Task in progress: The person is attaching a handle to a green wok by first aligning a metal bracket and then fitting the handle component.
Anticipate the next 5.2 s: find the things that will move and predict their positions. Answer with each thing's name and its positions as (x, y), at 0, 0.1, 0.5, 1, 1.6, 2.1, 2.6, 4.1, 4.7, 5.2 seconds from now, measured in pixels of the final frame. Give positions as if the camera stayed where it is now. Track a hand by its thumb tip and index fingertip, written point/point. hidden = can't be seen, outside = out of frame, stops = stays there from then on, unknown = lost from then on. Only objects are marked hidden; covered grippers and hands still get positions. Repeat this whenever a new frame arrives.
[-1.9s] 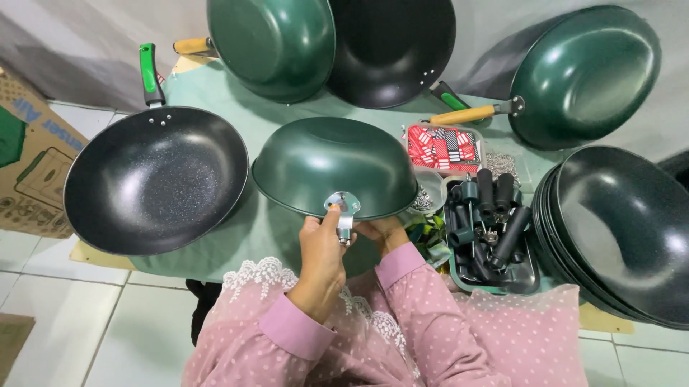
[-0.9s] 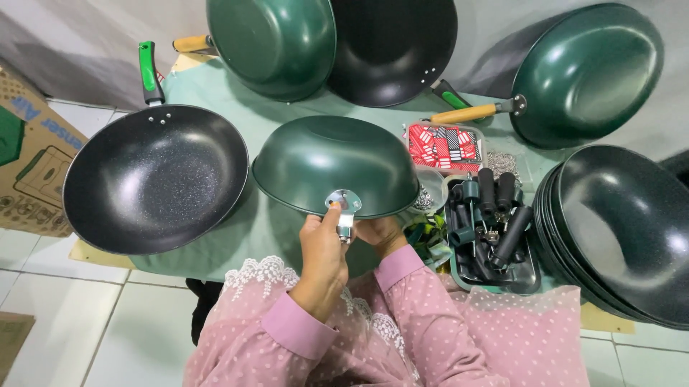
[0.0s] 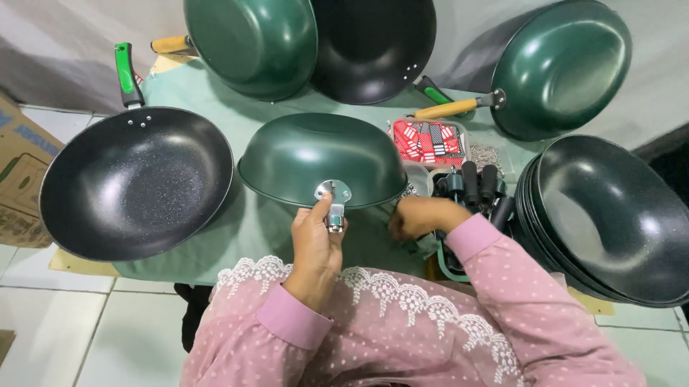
small metal nut: hidden hidden hidden hidden (422, 133) (339, 181) (340, 185) (344, 186) stops
left hand: (329, 196)/(323, 200) (329, 194)/(323, 199) (339, 192)/(332, 198) (338, 194)/(333, 198) (337, 194)/(330, 202) stops
right hand: (398, 236)/(398, 238) (429, 204)/(425, 207) (417, 181)/(413, 182) (404, 180)/(406, 180) (422, 138)/(426, 138) (340, 185)/(340, 180) (342, 191)/(343, 186) (343, 189)/(347, 183) (359, 177)/(353, 171) (348, 187)/(350, 185)

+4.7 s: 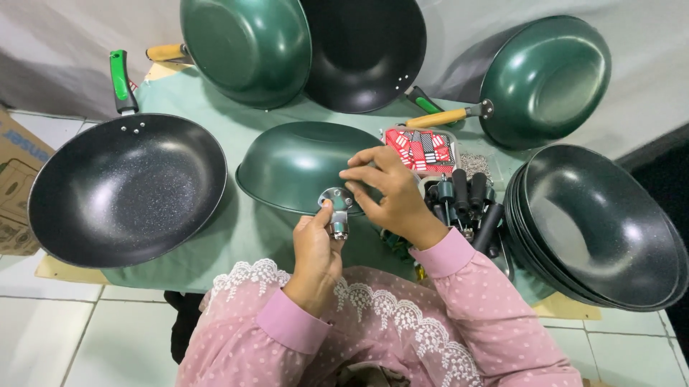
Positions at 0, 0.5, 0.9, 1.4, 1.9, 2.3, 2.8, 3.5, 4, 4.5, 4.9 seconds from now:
right hand: (349, 181)/(344, 176) (339, 191)/(341, 190) (351, 172)/(350, 171) (341, 193)/(333, 190) (335, 189)/(342, 184) (351, 175)/(347, 172) (340, 192)/(334, 191) (357, 171)/(354, 169) (337, 192)/(332, 190) (334, 190)/(339, 186) (345, 181)/(342, 178)

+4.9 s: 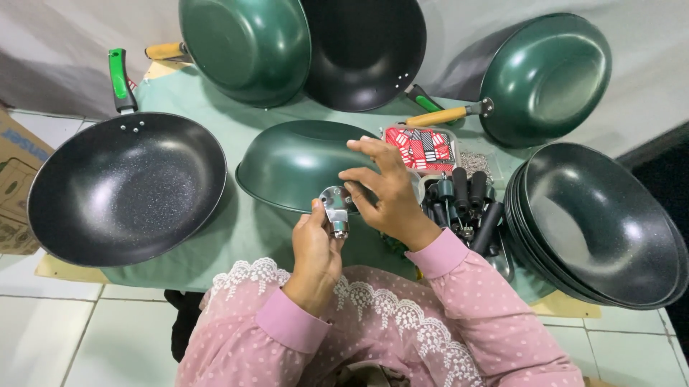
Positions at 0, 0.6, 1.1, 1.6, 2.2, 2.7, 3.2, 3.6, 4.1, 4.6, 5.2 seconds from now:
right hand: (345, 180)/(342, 177) (336, 191)/(334, 189) (353, 171)/(352, 169) (337, 195)/(330, 189) (335, 192)/(335, 190) (358, 166)/(355, 167) (337, 195)/(329, 188) (336, 191)/(332, 190) (331, 190)/(336, 189) (348, 174)/(347, 173) (334, 190)/(335, 189)

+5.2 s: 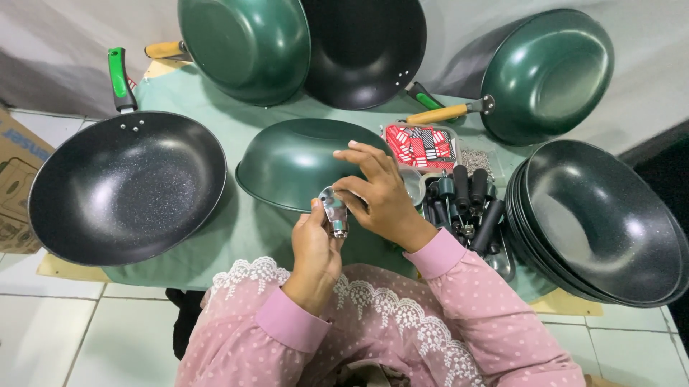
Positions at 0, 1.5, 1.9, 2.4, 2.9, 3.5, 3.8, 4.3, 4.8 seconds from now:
left hand: (314, 201)/(323, 208) (325, 202)/(325, 214) (323, 208)/(323, 217) stops
right hand: (334, 189)/(335, 189) (411, 182)/(405, 180) (398, 183)/(402, 186) (391, 181)/(397, 182) (388, 234)/(387, 235) (312, 234)/(327, 235) (312, 232)/(324, 235) (343, 257)/(352, 263) (329, 247)/(337, 255)

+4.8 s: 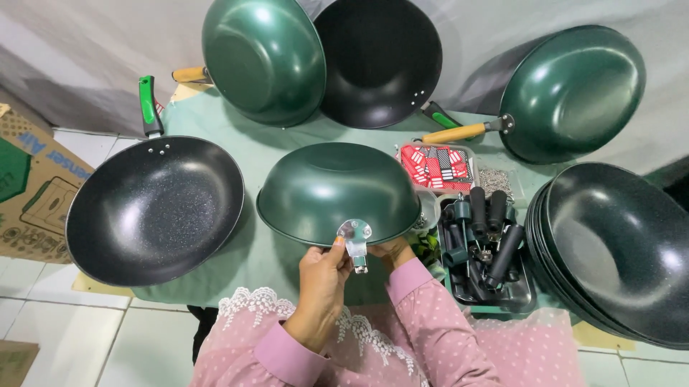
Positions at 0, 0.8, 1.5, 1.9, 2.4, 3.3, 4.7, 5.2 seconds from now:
metal handle bracket: (355, 243) (339, 237) (336, 235) (340, 235) (344, 238) (348, 234) (350, 240) (351, 241)
small metal nut: hidden hidden hidden hidden hidden (401, 168) (333, 232) (337, 233)
left hand: (340, 238)/(338, 243) (325, 232)/(322, 232) (322, 232)/(321, 234) (326, 233)/(323, 234) (331, 236)/(328, 235) stops
right hand: (344, 270)/(352, 278) (371, 268)/(372, 275) (417, 207)/(415, 208) (405, 206)/(408, 205) (403, 207)/(408, 206) (401, 169)/(400, 161) (337, 234)/(335, 232) (338, 237)/(342, 231)

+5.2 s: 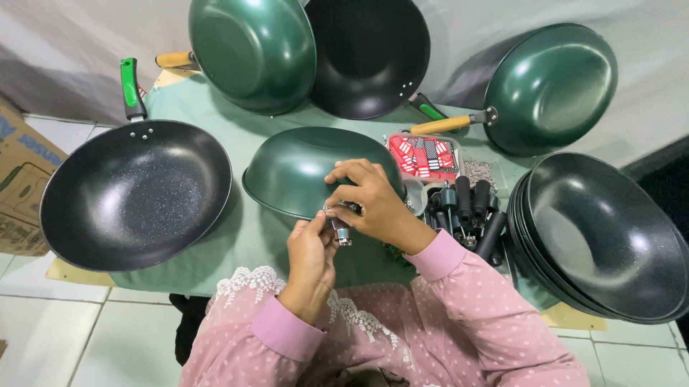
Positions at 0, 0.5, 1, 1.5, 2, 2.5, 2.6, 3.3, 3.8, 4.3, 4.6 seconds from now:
right hand: (327, 213)/(331, 206) (343, 186)/(346, 183) (335, 198)/(331, 195) (325, 210)/(328, 206) (334, 193)/(342, 192) (341, 190)/(332, 189) (332, 201)/(325, 199) (327, 211)/(332, 205) (357, 173)/(348, 170) (332, 206)/(325, 209) (328, 208)/(328, 208)

